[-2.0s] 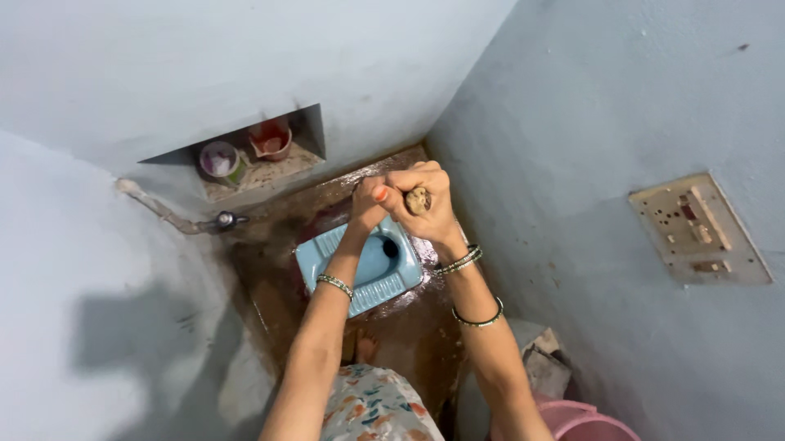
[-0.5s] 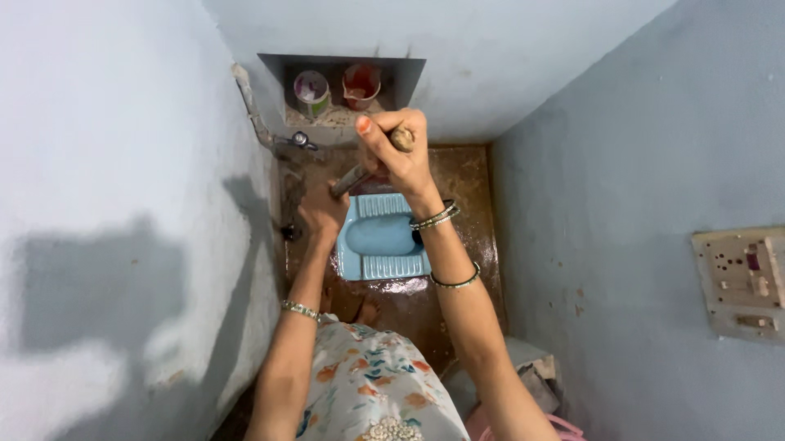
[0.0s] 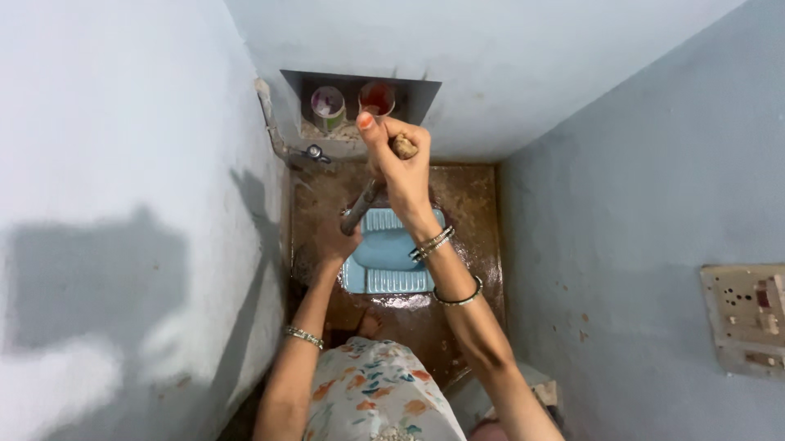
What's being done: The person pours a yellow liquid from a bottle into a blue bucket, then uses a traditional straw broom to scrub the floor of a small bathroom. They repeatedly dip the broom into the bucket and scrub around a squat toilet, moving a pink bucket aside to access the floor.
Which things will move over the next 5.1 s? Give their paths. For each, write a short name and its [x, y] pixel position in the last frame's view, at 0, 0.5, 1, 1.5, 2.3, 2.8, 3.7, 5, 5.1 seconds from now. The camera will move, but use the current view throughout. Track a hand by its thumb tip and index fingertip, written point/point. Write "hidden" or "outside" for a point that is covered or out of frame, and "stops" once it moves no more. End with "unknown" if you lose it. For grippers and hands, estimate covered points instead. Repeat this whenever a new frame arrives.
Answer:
long-handled floor wiper: [357, 212] [371, 190] [378, 175] [353, 190] [354, 307] [343, 293] [333, 287] [489, 429] outside
left hand: [359, 227]/[354, 228] [385, 174]/[383, 174] [376, 173]/[370, 161] [351, 179]/[348, 185] [352, 292]/[344, 288] [345, 278]/[344, 271] [341, 262]/[340, 261] [475, 380]/[467, 379] [495, 397]/[486, 392]
right hand: [371, 120]/[387, 162] [354, 159]/[378, 179] [422, 161]/[422, 194] [378, 161]/[386, 194] [393, 270]/[388, 297] [348, 265]/[370, 299] [331, 299]/[355, 328] outside outside

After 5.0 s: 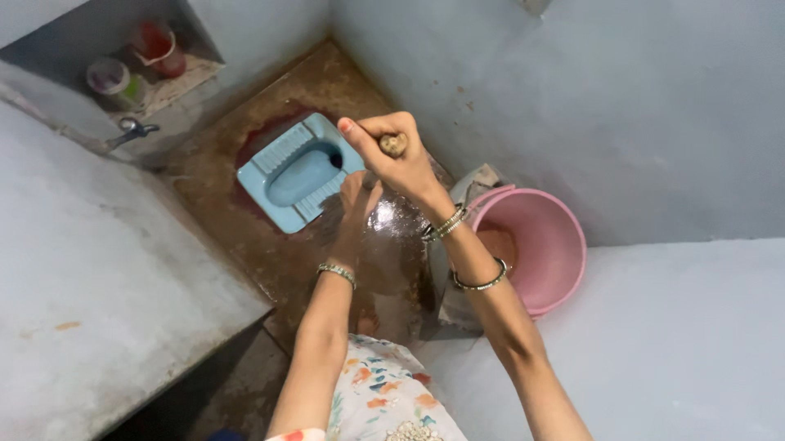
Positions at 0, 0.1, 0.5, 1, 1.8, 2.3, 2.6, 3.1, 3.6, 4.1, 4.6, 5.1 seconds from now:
long-handled floor wiper: [370, 180] [387, 178] [415, 189] [351, 225] [356, 228] [432, 216] [463, 200] [430, 230] [354, 262] [391, 250] [461, 215] [478, 208]
left hand: [376, 178]/[373, 184] [395, 175]/[391, 180] [415, 174]/[422, 190] [357, 229]/[344, 224] [358, 231]/[346, 224] [441, 188]/[451, 184] [467, 190]/[461, 185] [419, 232]/[412, 226] [342, 267]/[330, 261] [384, 252]/[375, 245] [465, 196]/[458, 186] [493, 191]/[487, 188]
right hand: [346, 123]/[379, 157] [373, 121]/[401, 157] [419, 141]/[427, 182] [367, 168]/[369, 210] [361, 175]/[369, 216] [426, 178]/[454, 201] [485, 160]/[500, 193] [491, 188]/[492, 228] [391, 215]/[397, 250] [433, 199]/[444, 242] [481, 176]/[494, 210] [501, 169]/[506, 198]

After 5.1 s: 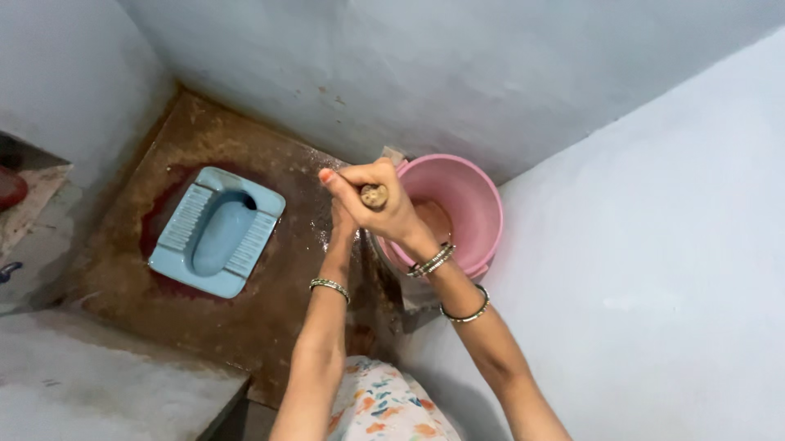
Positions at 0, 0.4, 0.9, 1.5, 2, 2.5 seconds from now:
long-handled floor wiper: [356, 211] [349, 243] [330, 319] [300, 357] [338, 332] [371, 298]
left hand: [377, 182]/[373, 180] [362, 235]/[358, 230] [342, 302]/[328, 297] [309, 349]/[292, 344] [343, 314]/[333, 309] [384, 254]/[376, 247]
right hand: [327, 177]/[351, 200] [320, 214]/[346, 249] [324, 302]/[340, 338] [280, 325]/[306, 357] [325, 330]/[353, 361] [346, 323]/[381, 339]

